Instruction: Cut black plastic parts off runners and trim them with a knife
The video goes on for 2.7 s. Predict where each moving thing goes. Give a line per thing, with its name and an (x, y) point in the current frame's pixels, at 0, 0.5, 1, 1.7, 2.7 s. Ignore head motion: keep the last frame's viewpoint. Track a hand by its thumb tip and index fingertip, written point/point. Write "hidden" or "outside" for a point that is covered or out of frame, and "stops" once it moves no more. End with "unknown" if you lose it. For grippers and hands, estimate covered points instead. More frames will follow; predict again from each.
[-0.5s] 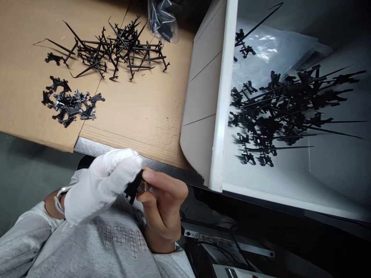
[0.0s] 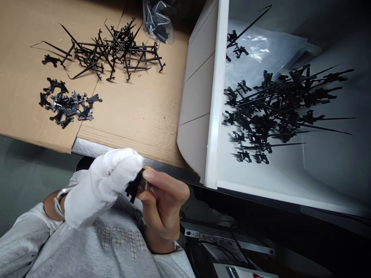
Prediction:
metal utility knife: (144, 185) (152, 187) (168, 174) (166, 178) (166, 178)
small black plastic part: (135, 185) (136, 183) (141, 177) (152, 164) (145, 170)
left hand: (147, 160)/(131, 176) (142, 154)/(130, 172) (147, 154)/(140, 172) (144, 155)/(138, 173) (144, 171)/(142, 164)
right hand: (133, 192)/(149, 173) (142, 197)/(147, 167) (147, 169)/(141, 176) (151, 160)/(159, 172) (149, 171)/(147, 168)

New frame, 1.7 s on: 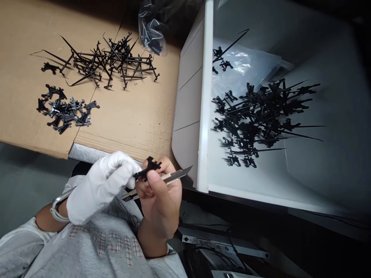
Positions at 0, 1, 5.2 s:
small black plastic part: (147, 169) (139, 175) (139, 174)
left hand: (140, 160)/(134, 178) (140, 176)/(138, 169) unknown
right hand: (146, 165)/(155, 176) (144, 176)/(143, 173) (148, 174)/(134, 174)

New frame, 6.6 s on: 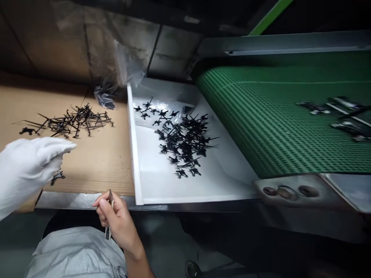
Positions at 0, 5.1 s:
metal utility knife: (109, 214) (100, 197)
right hand: (98, 196)/(94, 209) (90, 206)/(93, 183)

